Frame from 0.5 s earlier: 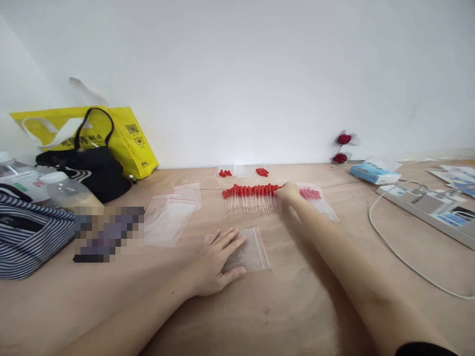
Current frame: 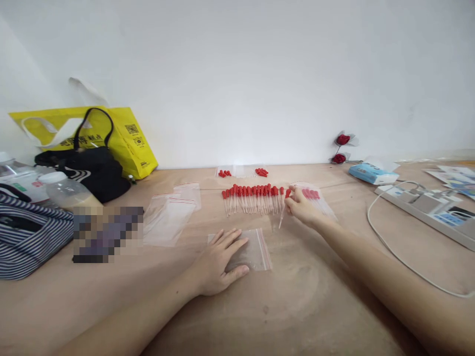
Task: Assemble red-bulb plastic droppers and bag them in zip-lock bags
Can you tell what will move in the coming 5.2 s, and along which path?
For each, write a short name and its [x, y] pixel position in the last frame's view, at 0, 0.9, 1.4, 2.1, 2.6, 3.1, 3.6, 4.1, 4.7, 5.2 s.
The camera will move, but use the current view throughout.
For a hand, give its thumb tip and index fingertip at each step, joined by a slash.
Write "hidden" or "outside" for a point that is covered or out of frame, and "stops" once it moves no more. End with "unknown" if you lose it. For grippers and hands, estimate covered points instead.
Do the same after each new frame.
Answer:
clear zip-lock bag: [241, 251] [245, 249] [245, 248] [253, 243] stops
red-bulb plastic dropper: [284, 207] [274, 225] [254, 242] [250, 239] stops
red-bulb plastic dropper: [281, 197] [281, 197] [281, 197] [281, 197] [281, 197] [286, 203] [294, 213] [296, 215] [294, 216] [271, 234]
left hand: [247, 269]/[248, 242] [251, 266]/[253, 238] [249, 258]/[253, 237] [236, 253]/[242, 232] [237, 254]/[242, 236] stops
right hand: [286, 200]/[286, 187] [279, 220]/[280, 214] [265, 242]/[268, 238] [264, 235]/[271, 240] [285, 200]/[282, 201] unknown

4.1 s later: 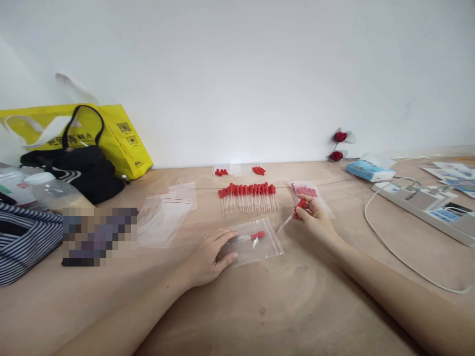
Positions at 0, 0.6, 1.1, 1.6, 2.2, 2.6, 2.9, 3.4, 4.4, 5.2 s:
red-bulb plastic dropper: [291, 216] [289, 217] [266, 236] [250, 239] [249, 243] stops
red-bulb plastic dropper: [275, 197] [275, 197] [275, 197] [275, 197] [274, 197] [277, 197] [288, 218] [284, 218] [247, 233] [248, 233]
red-bulb plastic dropper: hidden hidden hidden hidden hidden [270, 198] [270, 198] [270, 198] [270, 198] [288, 202]
right hand: [295, 206]/[297, 197] [295, 207]/[297, 198] [273, 240]/[270, 236] [266, 237]/[270, 241] [272, 187]/[272, 185] [283, 180]/[283, 184] [302, 197]/[304, 202] [299, 203]/[302, 207] [266, 220]/[270, 220] [285, 191]/[286, 189]

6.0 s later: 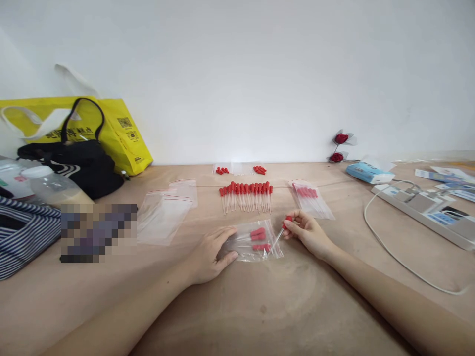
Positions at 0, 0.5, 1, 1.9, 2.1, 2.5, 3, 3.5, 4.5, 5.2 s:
red-bulb plastic dropper: [281, 232] [274, 232] [256, 245] [251, 243] [251, 243] [251, 242] [252, 243] [249, 244] hidden hidden
red-bulb plastic dropper: [270, 197] [270, 197] [270, 197] [270, 197] [270, 194] [281, 201] [283, 227] [268, 243] [257, 246] [256, 243]
right hand: [286, 220]/[290, 218] [286, 224]/[289, 220] [272, 245]/[271, 243] [269, 183]/[269, 184] [265, 183]/[267, 185] [286, 183]/[287, 190] [295, 210]/[296, 217] [277, 244]/[279, 240] [268, 246]/[273, 247] [271, 236]/[280, 240]

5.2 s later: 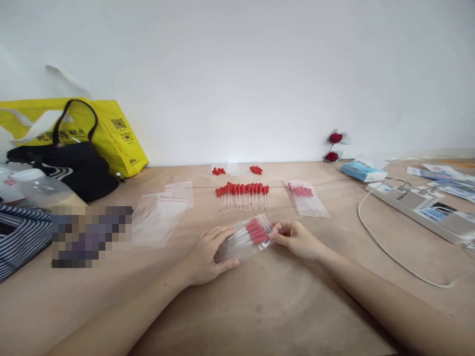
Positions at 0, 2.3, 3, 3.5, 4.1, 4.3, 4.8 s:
clear zip-lock bag: [245, 238] [310, 201] stops
clear zip-lock bag: [157, 221] [231, 246] [236, 251] [236, 247] [240, 247] [242, 247] [246, 240]
red-bulb plastic dropper: [267, 197] hidden [276, 220] [258, 231] [256, 239] [245, 248] [245, 240]
left hand: [237, 261]/[237, 232] [233, 264]/[237, 240] [232, 269]/[239, 243] [236, 265]/[242, 235] [238, 265]/[243, 232] [240, 265]/[245, 232] [228, 253]/[236, 230]

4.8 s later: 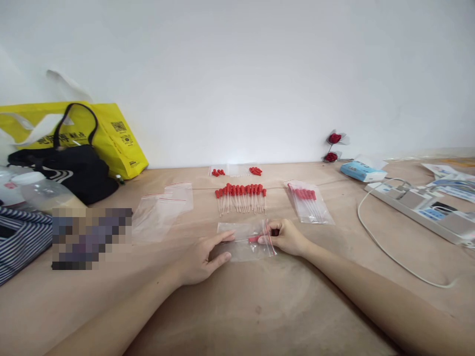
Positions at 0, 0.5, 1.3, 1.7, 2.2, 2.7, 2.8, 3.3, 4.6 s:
red-bulb plastic dropper: [264, 200] [264, 200] [278, 209] [280, 220] [261, 233] [257, 240] [254, 236] [248, 245] [245, 242]
right hand: [259, 242]/[263, 243] [269, 210]/[269, 211] [280, 189]/[282, 195] [289, 200]/[292, 205] [271, 230]/[276, 225] [269, 244]/[271, 239] [267, 237]/[269, 233] [265, 246]/[266, 248] unknown

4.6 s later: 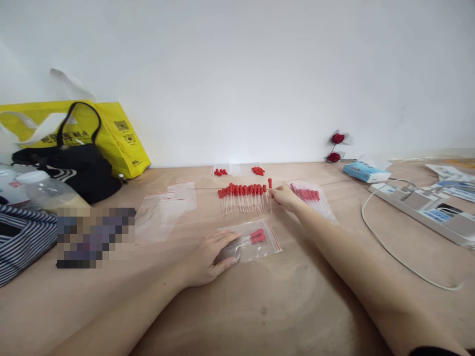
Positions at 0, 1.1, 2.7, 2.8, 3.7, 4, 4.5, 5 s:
red-bulb plastic dropper: hidden [263, 223] [245, 234] stops
red-bulb plastic dropper: [265, 197] [265, 197] [276, 199] [276, 201] [265, 240] [251, 245] stops

